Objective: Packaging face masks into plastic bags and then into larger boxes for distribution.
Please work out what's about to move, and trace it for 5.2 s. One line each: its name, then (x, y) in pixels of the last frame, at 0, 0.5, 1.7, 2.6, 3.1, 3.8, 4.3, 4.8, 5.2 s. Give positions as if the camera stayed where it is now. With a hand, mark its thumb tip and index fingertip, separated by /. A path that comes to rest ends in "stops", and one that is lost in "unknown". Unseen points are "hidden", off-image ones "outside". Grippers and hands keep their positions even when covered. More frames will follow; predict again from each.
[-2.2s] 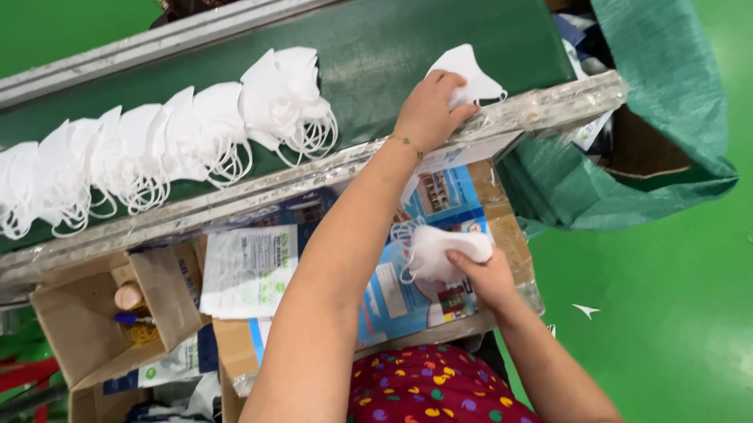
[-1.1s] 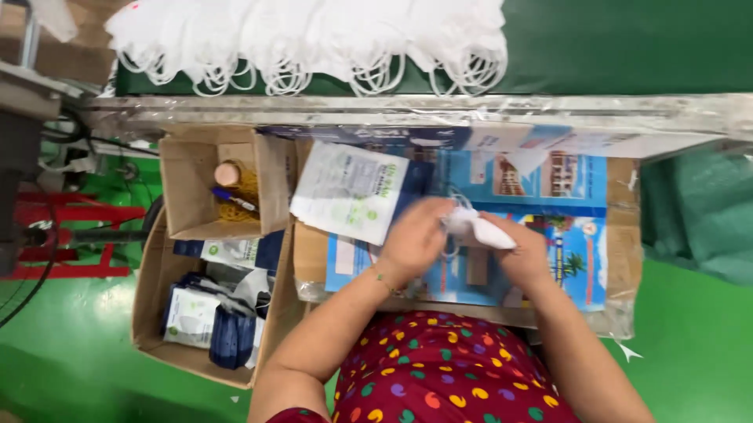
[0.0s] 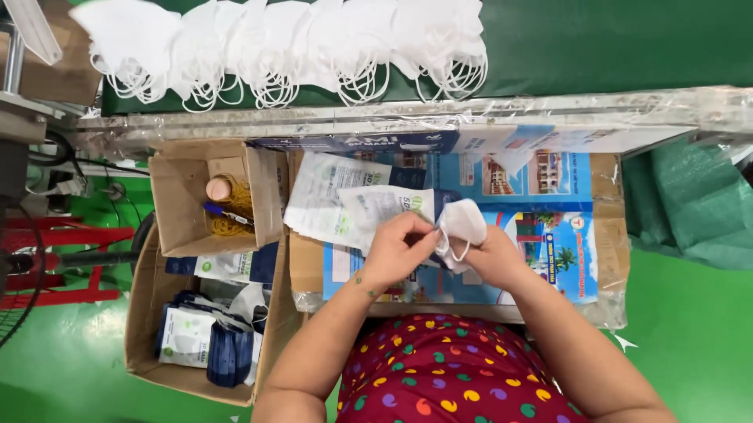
bunch of white face masks: (441, 41) (441, 41) (441, 41) (480, 207) (460, 224) (469, 222) (475, 218) hidden hidden
white and navy mask bag: (394, 217) (421, 246) (527, 187) (729, 46) stops
white and navy mask bag: (329, 194) (329, 194) (329, 194) (329, 194) (329, 194) (348, 204) (411, 203) (433, 253) (441, 260)
left hand: (436, 236)/(431, 234) (456, 237)/(457, 232) (461, 152)/(465, 125) (404, 198)/(391, 147) (452, 236)/(459, 181) (388, 203)/(381, 204) (429, 236)/(422, 235) (451, 236)/(450, 233) (447, 243)/(449, 234)
right hand: (450, 244)/(444, 235) (446, 268)/(442, 246) (560, 221)/(555, 207) (499, 232)/(512, 218) (451, 241)/(468, 192) (481, 243)/(475, 224) (459, 218)/(472, 210) (451, 260)/(456, 247) (459, 248)/(458, 231)

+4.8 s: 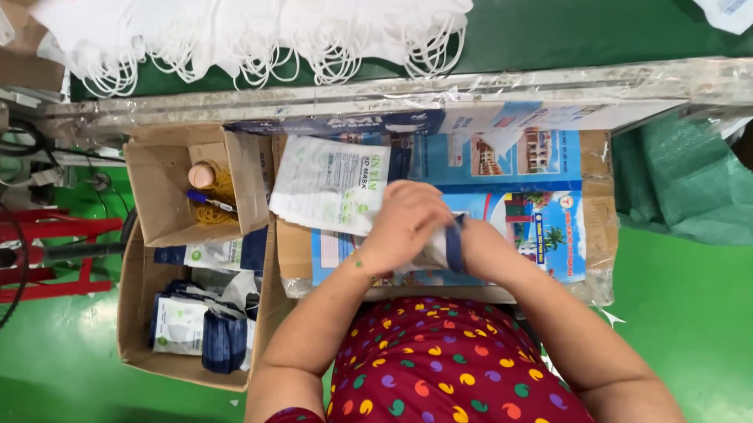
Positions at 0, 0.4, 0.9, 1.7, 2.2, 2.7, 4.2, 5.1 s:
bunch of white face masks: (424, 26) (424, 26) (424, 26) (468, 170) (447, 217) (478, 186) (465, 207) hidden
white and navy mask bag: (426, 239) (432, 245) (517, 132) (663, 27) stops
white and navy mask bag: (338, 184) (338, 184) (338, 184) (338, 184) (338, 184) (335, 189) (404, 203) (416, 259)
left hand: (446, 222)/(445, 219) (442, 230)/(444, 221) (428, 104)/(420, 72) (402, 181)/(387, 130) (434, 242)/(449, 188) (399, 205)/(391, 181) (438, 212)/(436, 207) (438, 224)/(437, 215)
right hand: (447, 247)/(452, 234) (455, 235)/(453, 217) (543, 167)/(514, 168) (481, 195)/(487, 170) (440, 233)/(441, 216) (499, 210)/(493, 182) (458, 229)/(455, 227) (453, 231)/(453, 207)

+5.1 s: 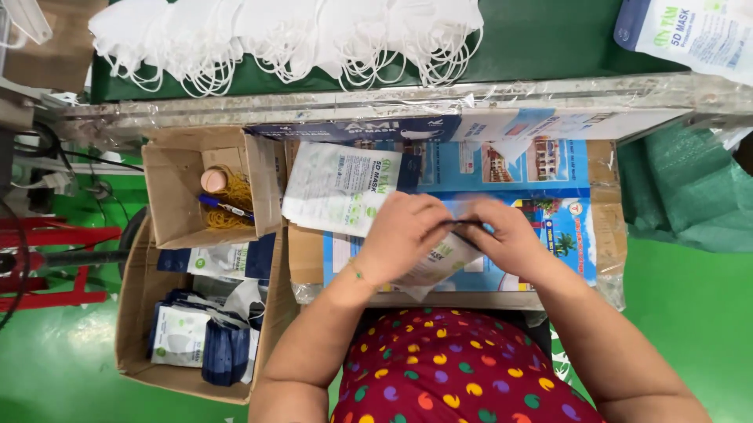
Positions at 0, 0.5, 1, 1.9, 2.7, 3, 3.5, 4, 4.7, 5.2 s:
bunch of white face masks: (438, 32) (438, 32) (438, 32) (438, 32) (438, 32) (438, 32) outside (451, 200) (465, 236) (469, 207)
white and navy mask bag: (438, 253) (573, 156) hidden hidden hidden outside hidden hidden hidden hidden
left hand: (447, 226)/(445, 217) (360, 312)/(357, 300) (337, 303)/(339, 309) outside (285, 278)/(295, 256) (467, 90)/(459, 37) (545, 27)/outside (409, 229)/(386, 178) (408, 217)/(413, 191) (396, 203)/(394, 184)
right hand: (460, 233)/(459, 210) (606, 169)/(575, 164) (524, 323)/(524, 327) unknown

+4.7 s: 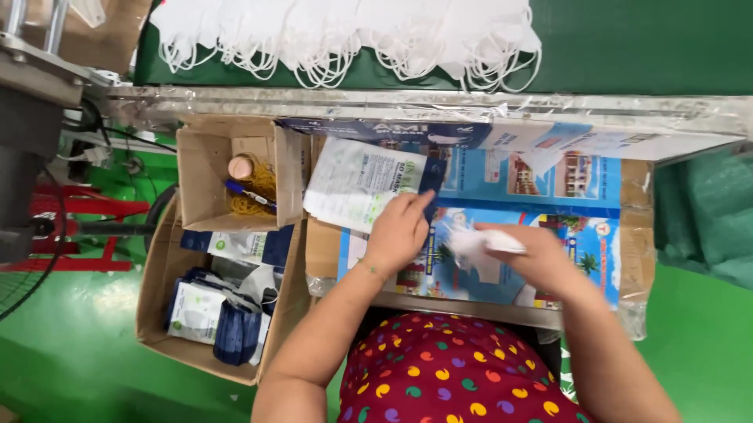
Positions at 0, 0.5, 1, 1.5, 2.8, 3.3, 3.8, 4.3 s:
bunch of white face masks: (485, 244) (492, 214) (479, 212) (493, 209) hidden hidden hidden hidden
bunch of white face masks: (491, 38) (491, 38) (491, 38) (491, 38) (491, 38) outside (491, 215) (480, 235)
white and navy mask bag: (372, 186) (372, 183) (378, 192) (434, 189) (483, 238) outside stops
left hand: (427, 220)/(433, 192) (416, 203)/(415, 183) (432, 210)/(426, 210) (458, 229)/(447, 227) (467, 189)/(468, 177) (473, 40)/outside (449, 239)/(436, 165) (447, 229)/(480, 182)
right hand: (495, 255)/(481, 236) (510, 232)/(508, 204) (479, 223)/(483, 209) (478, 217)/(485, 205) (520, 225)/(516, 223) (559, 213)/(546, 189) (497, 232)/(508, 200) (464, 246)/(491, 191)

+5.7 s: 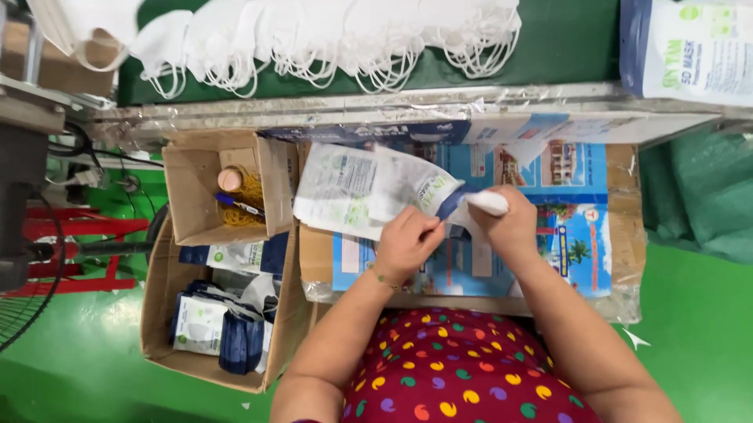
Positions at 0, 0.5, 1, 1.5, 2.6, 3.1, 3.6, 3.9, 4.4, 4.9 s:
bunch of white face masks: (482, 206) (474, 227) hidden hidden hidden hidden hidden hidden hidden hidden
bunch of white face masks: (473, 28) (473, 28) (473, 28) (473, 28) (526, 76) (470, 213) (575, 220) (472, 201) (462, 220) (468, 239)
white and navy mask bag: (418, 190) (420, 230) (441, 215) (450, 243) (698, 47) (698, 47) (698, 47) (698, 47) (698, 47) hidden
white and navy mask bag: (335, 188) (335, 188) (335, 188) (335, 188) (335, 188) (335, 188) (352, 185) (357, 182) (411, 184) (426, 234)
left hand: (441, 223)/(433, 223) (443, 208)/(444, 206) (433, 194)/(428, 191) (464, 223)/(456, 218) (476, 131)/(480, 106) (456, 227)/(466, 165) (400, 206)/(397, 183) (399, 195)/(396, 187) (438, 226)/(427, 219) (447, 214)/(446, 209)
right hand: (467, 211)/(475, 200) (459, 244)/(451, 228) (460, 243)/(464, 223) (471, 233)/(470, 220) (567, 184)/(555, 152) (457, 235)/(481, 188) (517, 219)/(513, 209) (499, 217)/(496, 193) (467, 221)/(468, 207) (468, 253)/(461, 238)

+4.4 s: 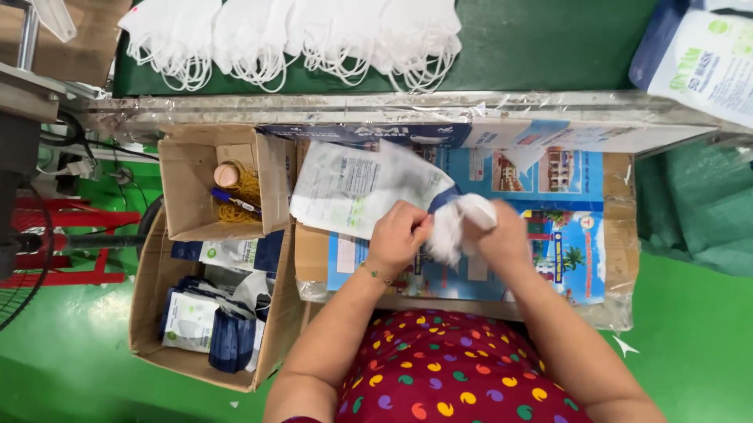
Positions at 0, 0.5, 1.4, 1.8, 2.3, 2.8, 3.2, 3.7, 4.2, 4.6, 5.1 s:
bunch of white face masks: (461, 223) (466, 241) hidden hidden hidden hidden hidden hidden hidden hidden hidden
bunch of white face masks: (418, 36) (418, 36) (418, 36) (418, 36) (526, 152) (474, 214) (462, 225) (465, 205) (478, 210) (455, 223) hidden
white and navy mask bag: (412, 186) (426, 236) (450, 248) (665, 30) stops
white and navy mask bag: (335, 188) (335, 188) (335, 188) (335, 188) (335, 188) (335, 188) (335, 188) (345, 188) (404, 185) (414, 238) (426, 247)
left hand: (435, 229)/(425, 222) (445, 217)/(444, 212) (452, 221)/(455, 211) (494, 62)/(484, 6) (466, 177)/(470, 143) (448, 241)/(460, 179) (427, 233)/(440, 196) (399, 200)/(393, 188) (430, 226)/(425, 222) (434, 211)/(434, 198) (429, 207)/(427, 203)
right hand: (463, 225)/(465, 210) (463, 256)/(457, 242) (481, 233)/(481, 233) (560, 200)/(545, 184) (525, 193)/(538, 153) (452, 237)/(475, 194) (475, 238)/(467, 215) (496, 216)/(493, 195) (459, 215)/(465, 210) (451, 243)/(443, 230) (451, 253)/(443, 238)

